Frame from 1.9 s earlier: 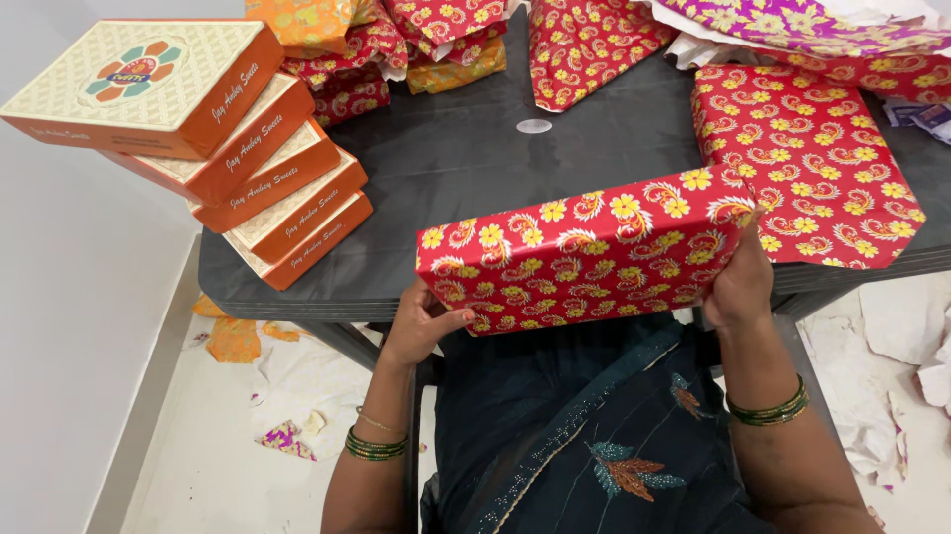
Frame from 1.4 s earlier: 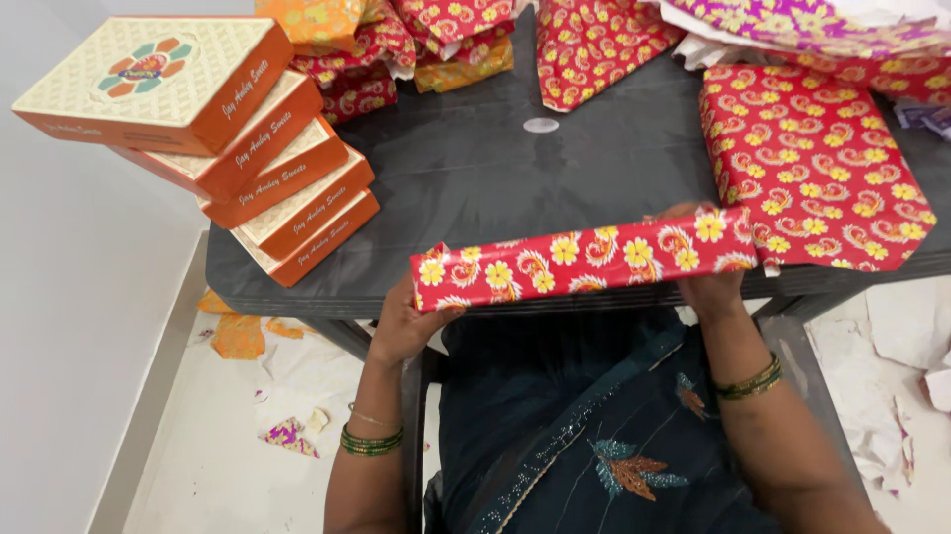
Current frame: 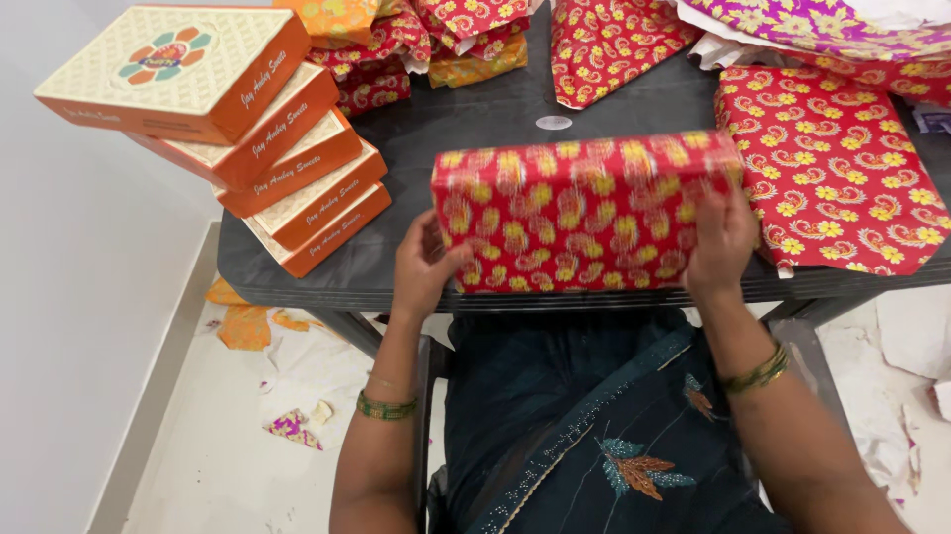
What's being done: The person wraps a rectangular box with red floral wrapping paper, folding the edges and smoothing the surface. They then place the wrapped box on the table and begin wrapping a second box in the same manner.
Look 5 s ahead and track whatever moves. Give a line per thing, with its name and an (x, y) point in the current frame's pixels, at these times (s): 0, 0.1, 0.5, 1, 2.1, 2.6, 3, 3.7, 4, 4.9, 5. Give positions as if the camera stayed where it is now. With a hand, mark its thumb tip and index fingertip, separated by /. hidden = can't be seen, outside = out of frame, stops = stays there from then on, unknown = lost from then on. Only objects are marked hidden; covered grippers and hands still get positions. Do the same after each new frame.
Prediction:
red floral wrapped box: (582, 212) (575, 194) (576, 181) (578, 185) (565, 194) stops
left hand: (468, 250)/(448, 213) (467, 215)/(457, 195) (474, 190)/(479, 198) (479, 191)/(479, 198) (474, 193)/(467, 203) (472, 193)/(467, 201) (473, 190)/(450, 182) (496, 177)/(474, 151) (545, 191)/(529, 165) (723, 212)/(729, 184) (712, 231)/(728, 186)
right hand: (716, 206)/(702, 185) (695, 150)/(681, 173) (660, 132)/(650, 152) (655, 137)/(655, 159) (640, 153)/(653, 183) (651, 157)/(650, 166) (646, 159)/(670, 150) (646, 166)/(667, 155) (645, 163)/(664, 154) (903, 189)/(880, 182) (917, 202)/(887, 188)

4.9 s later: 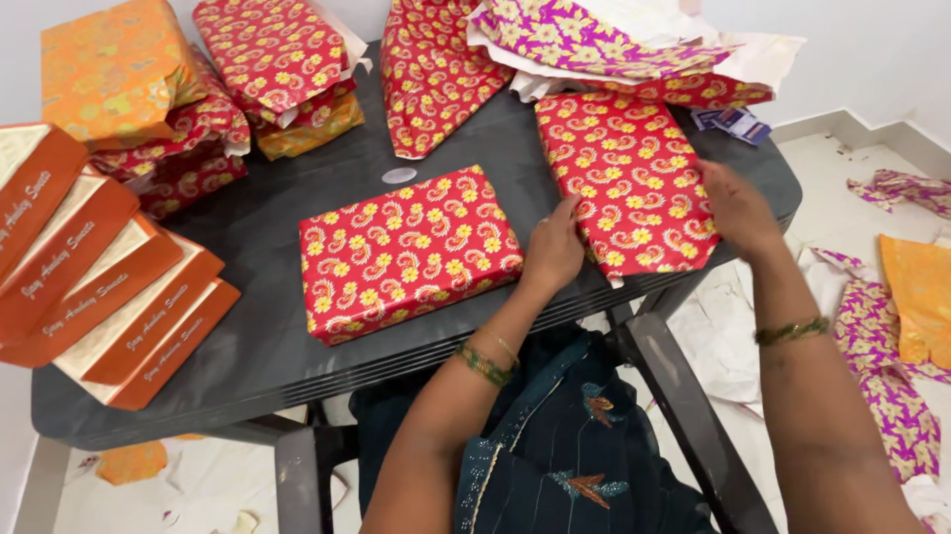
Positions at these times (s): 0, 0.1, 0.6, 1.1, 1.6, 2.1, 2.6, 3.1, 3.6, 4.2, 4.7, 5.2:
red floral wrapped box: (627, 184) (628, 183) (633, 222) (654, 256) (611, 199) (627, 206) (663, 189) (652, 207) (649, 201) (629, 205) (638, 214) (536, 286)
left hand: (577, 221)/(576, 193) (572, 241)/(573, 197) (577, 303)/(573, 248) (589, 300)/(579, 246) (555, 230)/(490, 136) (584, 235)/(582, 171) (606, 161)/(585, 103) (598, 165)/(608, 144) (632, 142)/(602, 143) (630, 175)/(611, 92) (648, 169)/(684, 101) (506, 321)/(544, 301)
right hand: (710, 172)/(695, 166) (722, 181)/(700, 172) (705, 307)/(723, 238) (727, 319)/(774, 260) (742, 213)/(815, 110) (842, 176)/(796, 169) (800, 155)/(830, 69) (810, 145)/(795, 134) (763, 118)/(786, 131) (721, 153)/(785, 123) (721, 174)/(807, 105) (747, 216)/(688, 167)

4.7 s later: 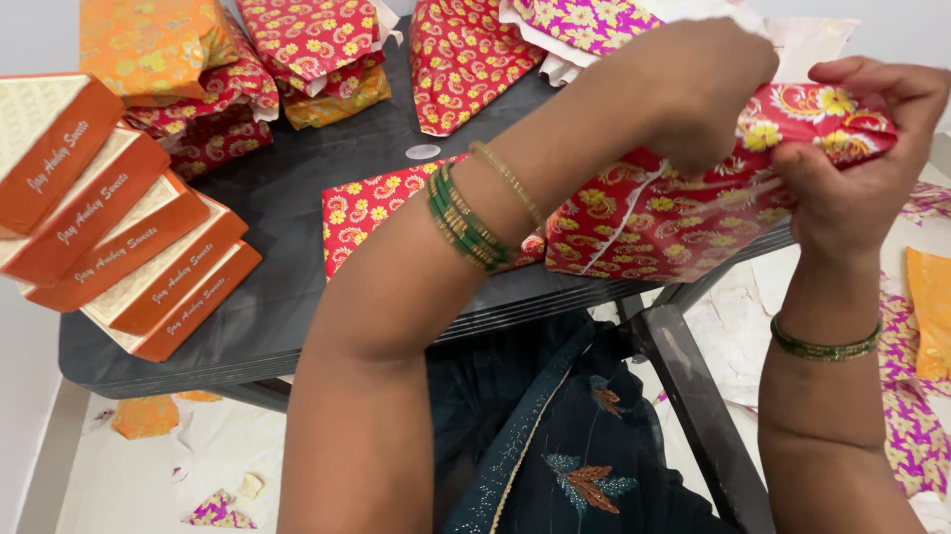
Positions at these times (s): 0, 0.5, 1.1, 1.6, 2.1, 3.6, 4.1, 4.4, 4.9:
red floral wrapped box: (695, 193) (602, 248) (556, 328) (518, 256) (521, 221) (465, 192) (457, 194) (453, 197) (449, 205)
left hand: (690, 158)/(733, 90) (543, 298)/(586, 279) (457, 408)/(453, 423) (407, 286)/(361, 273) (356, 285)/(385, 254) (354, 237)/(363, 256) (349, 239)/(360, 252) (347, 238)/(357, 252) (345, 240)/(349, 254)
right hand: (769, 164)/(861, 100) (786, 211)/(727, 161) (660, 243)/(628, 227) (620, 233)/(604, 230) (614, 199)/(608, 196) (538, 149)/(540, 152) (528, 154)/(535, 162) (524, 158)/(529, 160) (548, 156)/(601, 97)

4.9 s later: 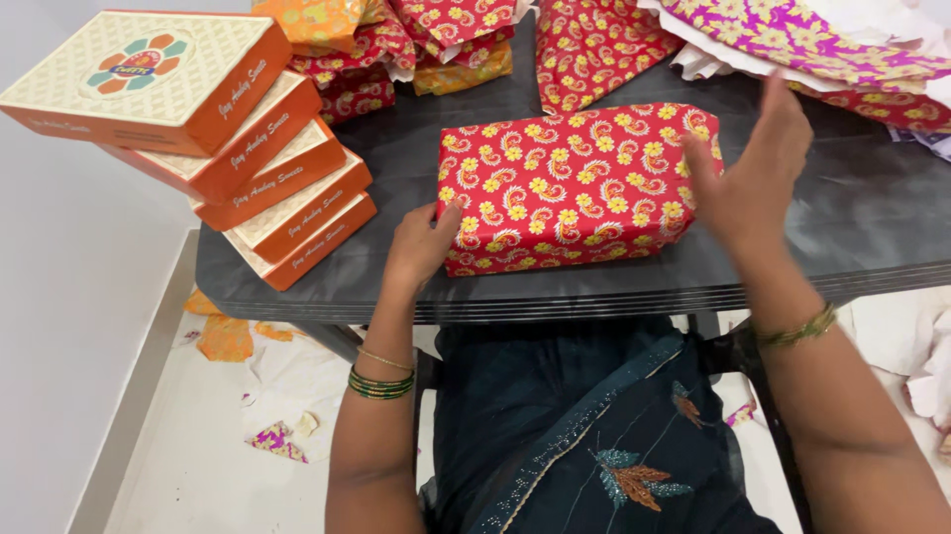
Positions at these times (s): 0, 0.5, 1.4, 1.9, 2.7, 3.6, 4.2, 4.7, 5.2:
red floral wrapped box: (574, 181) (583, 177) (583, 177) (574, 177) (568, 175) (566, 195) (554, 193) (544, 192) (548, 187)
left hand: (459, 202)/(455, 217) (466, 204)/(438, 207) (629, 144)/(621, 106) (632, 143)/(618, 107) (629, 146)/(621, 109) (666, 129)/(640, 132) (656, 132)/(654, 126) (642, 136)/(639, 129) (524, 99)/(509, 77)
right hand: (685, 146)/(763, 89) (571, 257)/(601, 199) (568, 255)/(599, 196) (682, 232)/(673, 212) (680, 212)/(658, 184) (673, 213)/(662, 190) (679, 211)/(695, 201) (645, 181)/(631, 172) (637, 186)/(623, 195)

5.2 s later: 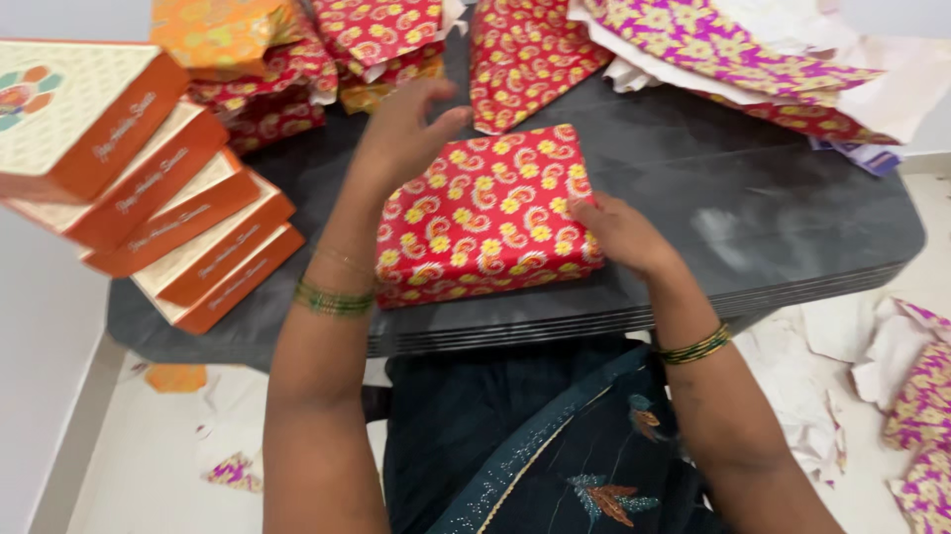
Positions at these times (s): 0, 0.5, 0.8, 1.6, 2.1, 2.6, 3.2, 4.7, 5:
red floral wrapped box: (484, 208) (493, 201) (492, 192) (494, 187) (496, 193) (495, 198) (497, 200) (491, 204) (490, 203)
left hand: (457, 118)/(441, 96) (400, 212)/(376, 181) (396, 210)/(378, 178) (396, 210)/(377, 180) (398, 214)/(374, 184) (398, 212)/(375, 181) (402, 208)/(378, 180) (442, 280)/(371, 208) (444, 286)/(367, 213)
right hand: (575, 201)/(565, 209) (586, 192)/(577, 209) (596, 174)/(590, 194) (597, 139)/(581, 147) (599, 149)/(585, 160) (596, 158)/(586, 170) (599, 161)/(587, 169) (588, 239)/(600, 169) (560, 262)/(597, 174)

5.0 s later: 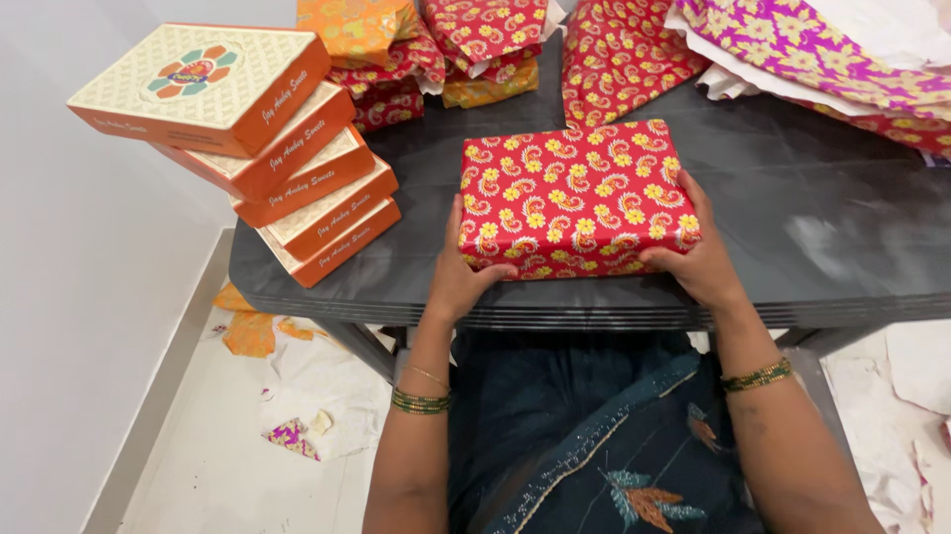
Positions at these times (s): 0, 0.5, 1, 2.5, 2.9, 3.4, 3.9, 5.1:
red floral wrapped box: (576, 268) (577, 269) (551, 256) (520, 187) (526, 195) stops
red floral wrapped box: (575, 193) (577, 191) (550, 179) (518, 123) (521, 129) stops
left hand: (518, 271)/(452, 196) (518, 277)/(449, 199) (482, 257)/(436, 197) (462, 192)/(417, 137) (463, 199)/(419, 142) (465, 189)/(412, 145) (477, 188)/(407, 142) (312, 141)/(252, 95)
right hand: (637, 258)/(682, 174) (641, 266)/(696, 177) (618, 254)/(657, 179) (577, 183)/(606, 112) (582, 190)/(609, 119) (582, 170)/(621, 105) (629, 137)/(660, 96) (618, 144)/(649, 101)

